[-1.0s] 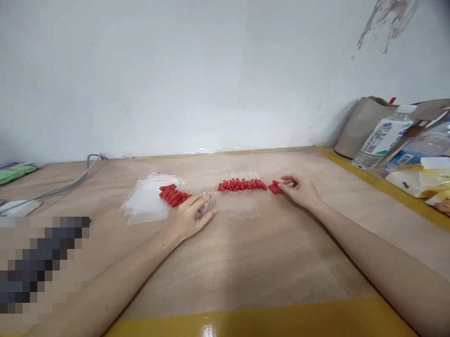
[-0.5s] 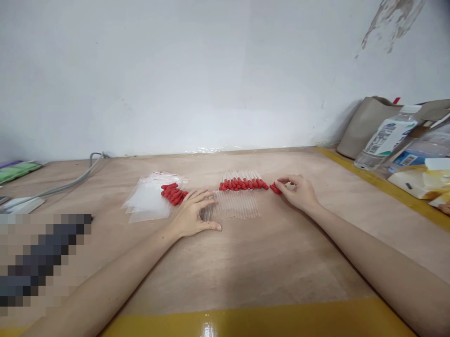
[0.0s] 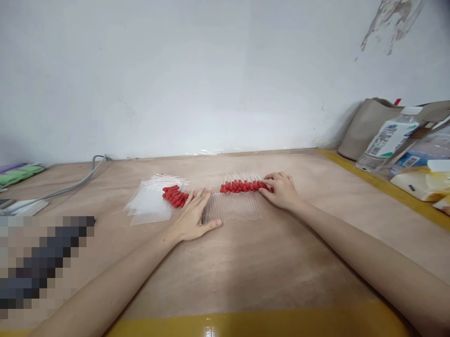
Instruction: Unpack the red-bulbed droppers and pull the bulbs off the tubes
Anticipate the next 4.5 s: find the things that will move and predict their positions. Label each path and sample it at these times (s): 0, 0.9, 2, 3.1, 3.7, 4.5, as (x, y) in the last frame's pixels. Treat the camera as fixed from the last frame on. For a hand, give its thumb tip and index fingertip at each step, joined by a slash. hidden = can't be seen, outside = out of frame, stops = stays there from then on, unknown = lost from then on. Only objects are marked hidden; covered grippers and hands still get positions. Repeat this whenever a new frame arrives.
red rubber bulb: (266, 186) (244, 212) (262, 210) (281, 183) (280, 187) hidden
clear dropper tube: (259, 178) (229, 215) (213, 210) (204, 203) (205, 204) hidden
red rubber bulb: hidden (265, 188) (265, 188) (265, 188) (265, 188) (259, 177)
clear dropper tube: hidden hidden (259, 178) (259, 178) (259, 178) (246, 169)
left hand: (220, 223)/(212, 190) (223, 218)/(230, 207) (208, 218)/(215, 215) (208, 209)/(204, 196) (214, 224)/(215, 202) (213, 219)/(210, 191)
right hand: (262, 188)/(260, 184) (254, 213)/(245, 209) (262, 212)/(255, 212) (282, 185)/(285, 185) (279, 185)/(280, 185) (263, 182)/(259, 179)

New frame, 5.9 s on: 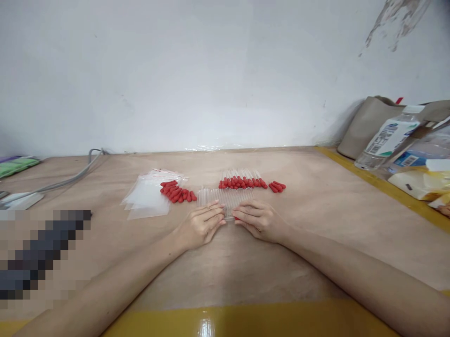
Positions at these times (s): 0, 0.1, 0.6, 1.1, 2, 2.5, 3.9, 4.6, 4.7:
red rubber bulb: (237, 219) (237, 220) (240, 222) (270, 186) (278, 179) (275, 181) hidden (275, 182) (275, 182)
clear dropper tube: (228, 218) (228, 220) (229, 222) (209, 192) (204, 201) hidden hidden hidden hidden
red rubber bulb: (264, 183) (264, 183) (264, 183) (264, 183) (264, 183) (264, 183) (257, 179) (240, 216) (240, 215)
clear dropper tube: (258, 174) (258, 174) (258, 174) (258, 174) (258, 174) (258, 174) (246, 170) (226, 215) (227, 215)
left hand: (223, 223)/(228, 220) (223, 223)/(228, 221) (221, 225)/(228, 222) (198, 201)/(203, 195) (217, 210)/(218, 206) (215, 219)/(222, 202) (211, 219)/(209, 191) (219, 216)/(226, 205) (223, 217)/(228, 211)
right hand: (239, 222)/(230, 218) (239, 222)/(231, 219) (245, 224)/(237, 219) (273, 188)/(267, 182) (277, 179)/(278, 179) (275, 178)/(275, 180) (260, 181)/(262, 184) (248, 218)/(244, 215) (246, 218)/(243, 212)

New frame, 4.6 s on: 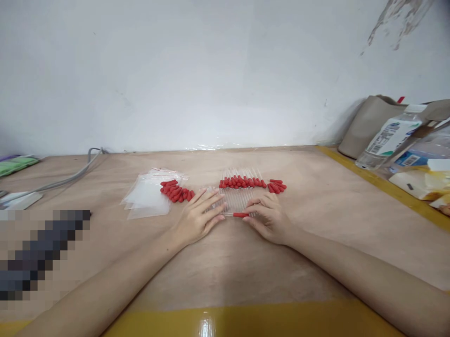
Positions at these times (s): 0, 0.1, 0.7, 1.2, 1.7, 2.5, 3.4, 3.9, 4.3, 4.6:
red rubber bulb: (240, 215) (241, 214) (239, 222) (243, 223) (278, 172) (282, 176) hidden hidden (278, 181) (278, 181)
clear dropper tube: (227, 214) (228, 214) (231, 222) (232, 223) (204, 185) (208, 197) hidden hidden hidden hidden
red rubber bulb: hidden hidden hidden hidden hidden hidden (259, 181) (260, 172) (248, 205) (248, 210)
clear dropper tube: hidden hidden hidden hidden hidden hidden (253, 173) (252, 164) (232, 205) (234, 211)
left hand: (220, 216)/(227, 205) (223, 217)/(229, 210) (227, 225)/(231, 223) (220, 226)/(228, 224) (196, 195)/(204, 183) (222, 211)/(223, 197) (218, 220)/(220, 203) (212, 214)/(218, 200) (219, 208)/(227, 196) (229, 214)/(233, 210)
right hand: (249, 217)/(245, 215) (247, 217)/(243, 212) (239, 225)/(236, 221) (248, 224)/(241, 220) (273, 174)/(271, 169) (277, 177)/(279, 173) (256, 182)/(257, 183) (263, 175)/(262, 176) (259, 207)/(253, 204) (250, 215)/(245, 206)

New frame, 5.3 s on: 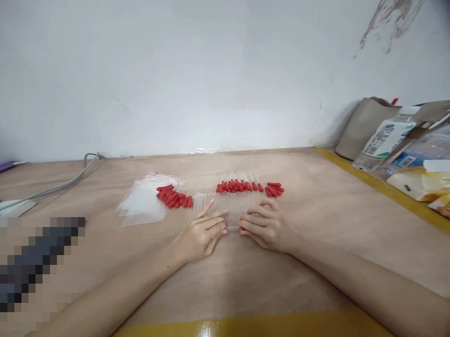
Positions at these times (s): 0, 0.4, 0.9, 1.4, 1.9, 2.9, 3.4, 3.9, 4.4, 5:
red rubber bulb: (243, 228) (250, 227) (282, 164) (274, 182) stops
clear dropper tube: (233, 228) (232, 227) (207, 192) (208, 202) hidden hidden hidden hidden hidden hidden
red rubber bulb: (261, 187) (261, 187) (261, 187) (261, 187) (261, 187) (256, 181) (234, 222) (235, 225) (240, 226) (264, 205)
clear dropper tube: (256, 178) (256, 178) (256, 178) (256, 178) (256, 178) (246, 163) (228, 222) (228, 225) (229, 226) (217, 207)
left hand: (223, 230)/(229, 231) (216, 229)/(224, 227) (197, 201)/(207, 192) (212, 212)/(219, 201) (207, 227)/(217, 208) (209, 217)/(207, 190) (225, 226)/(230, 218) (223, 226)/(227, 223) (222, 229)/(227, 227) (207, 214)/(212, 210)
right hand: (242, 229)/(239, 224) (255, 225)/(249, 221) (280, 168)/(280, 166) (274, 182)/(277, 181) (272, 179)/(274, 182) (255, 174)/(254, 181) (238, 223)/(230, 219) (236, 225)/(233, 221) (242, 226)/(236, 221) (266, 203)/(258, 197)

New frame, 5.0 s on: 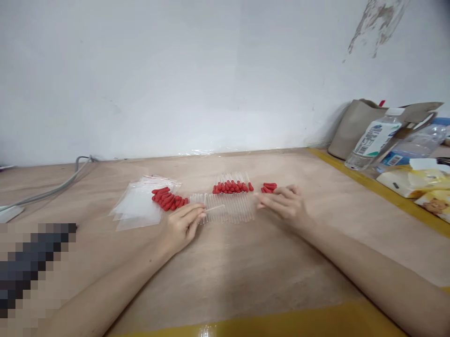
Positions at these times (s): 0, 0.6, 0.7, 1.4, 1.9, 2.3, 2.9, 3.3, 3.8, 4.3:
red rubber bulb: (260, 205) (290, 175) (290, 174) (271, 183) (272, 184) hidden hidden hidden hidden hidden
clear dropper tube: (214, 209) (201, 199) (202, 200) (203, 204) hidden hidden hidden hidden hidden hidden
red rubber bulb: (251, 186) (251, 186) (251, 186) (251, 186) (251, 186) (251, 186) (254, 181) (253, 204) (240, 219) (239, 226)
clear dropper tube: (247, 177) (247, 177) (247, 177) (247, 177) (247, 177) (247, 177) (250, 170) (237, 205) (230, 221) (231, 227)
left hand: (204, 216)/(209, 212) (196, 202)/(204, 192) (198, 205)/(205, 194) (209, 218)/(210, 206) (210, 223)/(214, 208) (210, 222)/(212, 205) (210, 223)/(209, 199) (208, 213)/(214, 196) (227, 225)/(231, 218) (225, 231)/(230, 227)
right hand: (262, 203)/(255, 198) (286, 174)/(292, 175) (286, 176)/(289, 176) (274, 184)/(276, 179) (277, 180)/(276, 181) (254, 183)/(260, 187) (254, 180)/(256, 182) (254, 204)/(247, 198) (239, 225)/(234, 215) (241, 229)/(234, 226)

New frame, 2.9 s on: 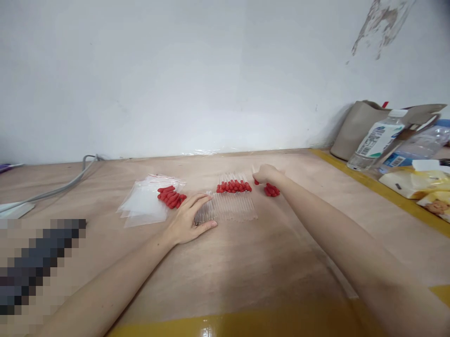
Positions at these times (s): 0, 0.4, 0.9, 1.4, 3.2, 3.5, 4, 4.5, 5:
red rubber bulb: (257, 181) (257, 203) (243, 218) (243, 225) (272, 178) (272, 181) (271, 180) hidden hidden
clear dropper tube: (253, 170) (240, 204) (234, 219) (235, 225) (212, 202) hidden hidden hidden hidden
left hand: (214, 221)/(213, 197) (213, 212)/(218, 195) (231, 223)/(235, 217) (229, 229)/(234, 226) (222, 218)/(224, 206) (220, 214)/(223, 204) (215, 210)/(221, 202) stops
right hand: (257, 180)/(258, 182) (257, 203)/(251, 198) (243, 223)/(238, 214) (244, 228)/(237, 224) (273, 177)/(273, 177) (272, 179)/(272, 180) (271, 175)/(270, 179) (256, 179)/(260, 181) (256, 179)/(256, 186)

